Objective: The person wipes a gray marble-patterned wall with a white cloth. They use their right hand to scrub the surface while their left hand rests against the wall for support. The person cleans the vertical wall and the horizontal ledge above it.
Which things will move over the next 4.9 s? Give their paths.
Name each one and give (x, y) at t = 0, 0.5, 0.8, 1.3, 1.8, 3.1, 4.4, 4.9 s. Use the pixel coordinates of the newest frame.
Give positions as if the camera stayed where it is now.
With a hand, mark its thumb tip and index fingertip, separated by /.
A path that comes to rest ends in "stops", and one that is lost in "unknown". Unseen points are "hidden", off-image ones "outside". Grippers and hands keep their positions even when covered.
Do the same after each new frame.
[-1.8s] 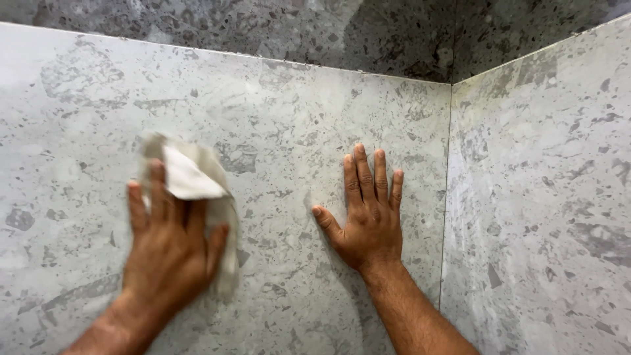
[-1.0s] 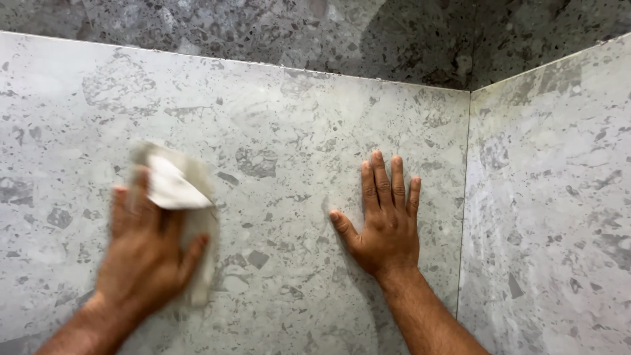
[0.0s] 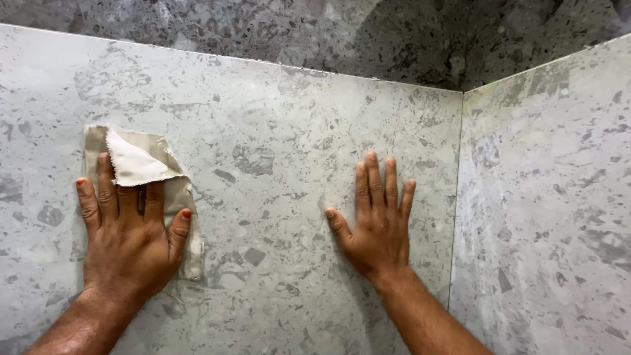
white cloth: (140, 177) (175, 194) (181, 163) (181, 202) (175, 209) (55, 187) (30, 237) (11, 277)
left hand: (186, 213)/(154, 162) (207, 242)/(202, 189) (220, 205)/(213, 152) (219, 254)/(212, 199) (213, 268)/(207, 208) (117, 222)/(87, 175) (99, 258)/(53, 225) (73, 281)/(15, 259)
right hand: (329, 211)/(362, 164) (272, 240)/(296, 188) stops

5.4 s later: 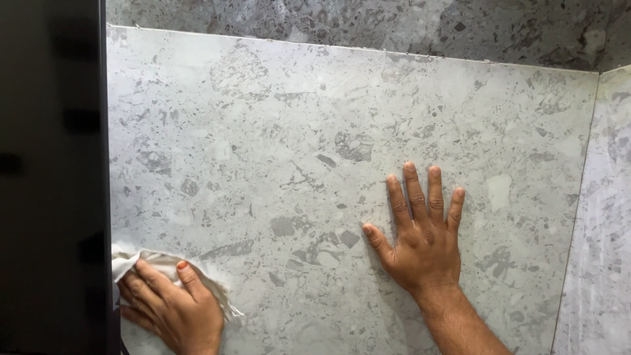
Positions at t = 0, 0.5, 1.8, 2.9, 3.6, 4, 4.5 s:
white cloth: (160, 271) (176, 267) (189, 274) (261, 222) (259, 195) (279, 227) (288, 239)
left hand: (184, 263)/(133, 262) (226, 277)/(184, 260) (236, 293)/(198, 265) (293, 265)/(276, 218) (297, 235)/(280, 191) (303, 280)/(302, 234) (319, 291)/(312, 241)
right hand: (365, 228)/(391, 178) (365, 229)/(389, 178) (361, 227)/(387, 179) (361, 226)/(388, 177) (360, 226)/(387, 177) (361, 226)/(388, 177) (361, 271)/(398, 218)

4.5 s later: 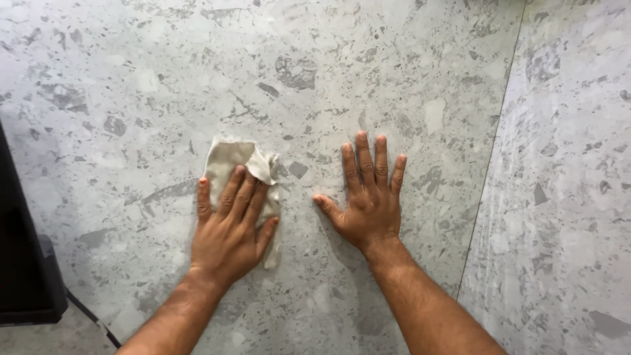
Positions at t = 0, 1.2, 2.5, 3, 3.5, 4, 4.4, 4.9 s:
white cloth: (240, 176) (271, 158) (296, 147) (307, 164) (310, 156) (317, 159) (331, 168) (333, 184)
left hand: (275, 221)/(264, 176) (309, 204)/(292, 157) (333, 194)/(317, 148) (318, 206)/(327, 166) (291, 186)/(296, 164) (303, 188)/(310, 152) (294, 179)/(303, 152) (291, 175)/(297, 151)
right hand: (313, 199)/(344, 146) (312, 199)/(346, 147) (339, 188)/(350, 155) (342, 221)/(328, 199) (307, 199)/(317, 179) (305, 190)/(316, 163) (297, 197)/(304, 160) (309, 216)/(316, 179)

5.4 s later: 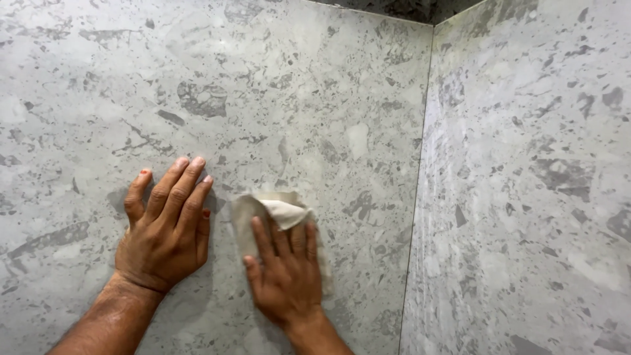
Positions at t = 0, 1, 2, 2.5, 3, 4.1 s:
white cloth: (273, 225) (296, 237) (341, 243) (353, 223) (364, 207) (390, 192)
right hand: (248, 257)/(258, 216) (273, 275)/(285, 232) (311, 267)/(332, 227) (338, 246)/(340, 213) (343, 232)/(355, 196) (367, 213)/(382, 179)

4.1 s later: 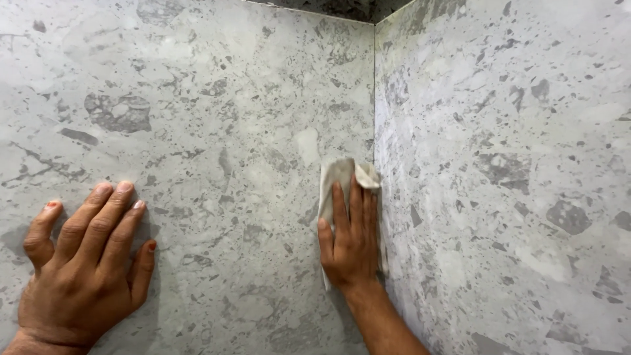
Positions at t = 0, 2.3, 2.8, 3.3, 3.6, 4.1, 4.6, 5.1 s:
white cloth: (347, 195) (360, 216) (358, 200) (354, 163) (349, 196) (350, 205) (355, 230) (358, 242)
right hand: (326, 219)/(338, 182) (335, 240)/(357, 202) (330, 218)/(354, 182) (326, 178)/(352, 144) (324, 213)/(346, 177) (325, 224)/(347, 187) (330, 250)/(352, 214) (332, 263)/(354, 225)

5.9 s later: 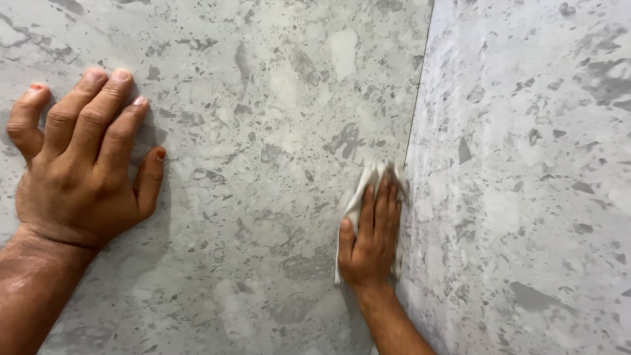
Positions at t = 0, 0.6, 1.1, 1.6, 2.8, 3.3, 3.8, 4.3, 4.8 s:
white cloth: (373, 202) (369, 217) (368, 207) (364, 209) (359, 232) (354, 232) (338, 230) (317, 223) (291, 219)
right hand: (348, 220)/(371, 186) (345, 234)/(366, 201) (342, 224)/(365, 192) (338, 226)/(363, 194) (330, 252)/(354, 217) (324, 251)/(349, 217) (306, 252)/(332, 217) (284, 248)/(308, 211) (260, 249)/(282, 209)

